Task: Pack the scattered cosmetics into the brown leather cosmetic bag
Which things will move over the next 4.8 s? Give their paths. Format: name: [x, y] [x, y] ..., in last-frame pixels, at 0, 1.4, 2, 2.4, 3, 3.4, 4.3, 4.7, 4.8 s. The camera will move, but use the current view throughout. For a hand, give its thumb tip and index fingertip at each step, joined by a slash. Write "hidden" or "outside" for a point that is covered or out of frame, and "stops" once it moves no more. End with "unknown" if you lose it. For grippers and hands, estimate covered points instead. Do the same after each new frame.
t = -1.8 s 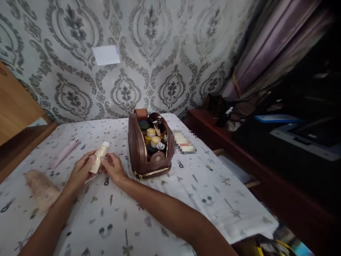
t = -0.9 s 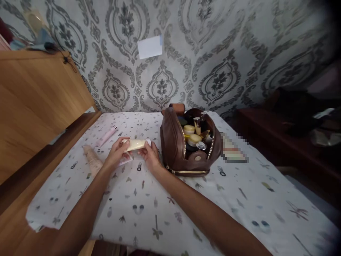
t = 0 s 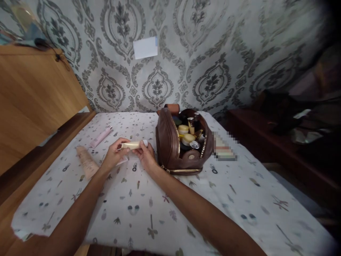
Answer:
pale yellow tube with white cap: [133, 145] [132, 145] [132, 145] [129, 143] [131, 146] [140, 147] [146, 142] stops
left hand: [130, 149]/[129, 144] [132, 149]/[128, 139] [130, 147]/[123, 135] [125, 142]/[119, 135] [124, 141]/[122, 139] [134, 141]/[132, 138] [153, 153]/[150, 148] [152, 152]/[149, 146] [151, 151]/[149, 145]
right hand: [140, 140]/[142, 142] [142, 139]/[143, 142] [141, 141]/[143, 140] [139, 142]/[141, 141] [135, 154]/[140, 151] [141, 162]/[145, 156] [147, 160]/[149, 151] [148, 159]/[148, 147] [148, 159]/[148, 147]

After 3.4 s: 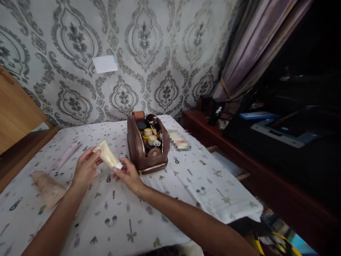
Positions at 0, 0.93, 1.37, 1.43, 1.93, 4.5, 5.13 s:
pale yellow tube with white cap: [109, 156] [114, 149] [113, 148] [113, 148] [113, 149] [115, 149] [110, 149]
left hand: [101, 150]/[100, 149] [121, 158]/[120, 154] [120, 157]/[118, 153] [119, 157]/[118, 152] [118, 157]/[117, 152] [94, 150]/[96, 146] [110, 158]/[115, 157]
right hand: [110, 169]/[116, 163] [117, 165]/[119, 157] [117, 164]/[117, 153] [117, 164]/[117, 153] [115, 167]/[117, 155] [115, 165]/[117, 156] [115, 163]/[114, 156]

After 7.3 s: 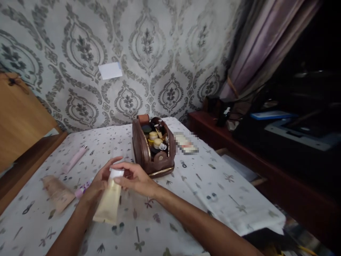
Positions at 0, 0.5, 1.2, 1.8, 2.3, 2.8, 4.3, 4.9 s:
pale yellow tube with white cap: [110, 198] [155, 179] [173, 135] [163, 133] [172, 129] [178, 129] [154, 149] [155, 149]
left hand: [108, 185]/[122, 158] [116, 175]/[131, 169] [119, 170]/[132, 166] [123, 172]/[134, 170] [94, 154]/[91, 154] [81, 159]/[74, 158] [77, 160]/[73, 162] [78, 159]/[73, 162]
right hand: [112, 182]/[109, 169] [166, 172]/[158, 156] [180, 131]/[176, 123] [166, 129]/[165, 121] [181, 126]/[182, 116] [188, 126]/[187, 116] [154, 150]/[154, 148] [156, 147]/[157, 149]

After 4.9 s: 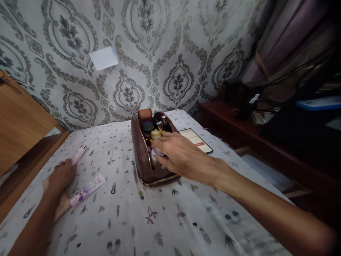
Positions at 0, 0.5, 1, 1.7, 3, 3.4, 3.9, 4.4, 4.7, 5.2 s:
light pink tube with silver cap: [77, 158] [78, 157] [83, 159] [93, 163] [105, 163] [98, 166] [93, 169] [98, 169] [100, 168] [104, 166]
right hand: [155, 153]/[157, 155] [156, 153]/[157, 154] [139, 162]/[130, 162] [100, 175]/[106, 174] [109, 181]/[108, 181] [108, 185]/[105, 176] [103, 183]/[105, 175] [102, 183]/[107, 180] [104, 183]/[109, 178] [106, 185]/[108, 172]

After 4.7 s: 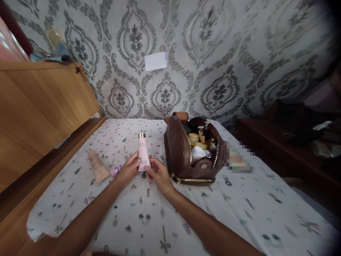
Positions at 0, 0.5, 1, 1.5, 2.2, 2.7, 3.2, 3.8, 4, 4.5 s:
light pink tube with silver cap: [143, 152] [145, 152] [143, 152] [142, 153] [142, 157] [143, 159] [144, 161] [139, 168] [139, 163] [139, 159]
left hand: [143, 158]/[147, 151] [142, 159]/[144, 151] [149, 166]/[147, 155] [147, 166]/[148, 152] [144, 167]/[150, 154] [145, 168]/[146, 155] [137, 166]/[142, 157] [140, 166]/[142, 158] [136, 160]/[138, 151] [135, 153]/[131, 148]
right hand: [144, 166]/[146, 164] [143, 168]/[145, 159] [144, 172]/[144, 157] [142, 173]/[143, 156] [145, 167]/[145, 155] [150, 162]/[145, 159] [154, 155]/[142, 164] [143, 167]/[140, 159] [142, 169]/[140, 160] [137, 176]/[141, 156]

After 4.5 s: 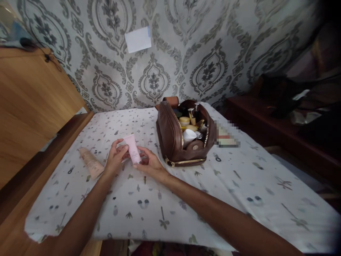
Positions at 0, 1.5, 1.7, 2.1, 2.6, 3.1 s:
light pink tube with silver cap: [133, 149] [180, 136] [222, 115] [236, 113] [202, 110] [183, 111]
left hand: [128, 145]/[123, 140] [169, 128]/[165, 119] [175, 130]/[182, 120] [166, 130]/[181, 119] [167, 130]/[179, 119] [169, 129]/[180, 118]
right hand: [132, 166]/[134, 147] [190, 163]/[169, 138] [237, 142]/[207, 122] [249, 125]/[225, 127] [205, 111]/[208, 118] [181, 111]/[185, 113]

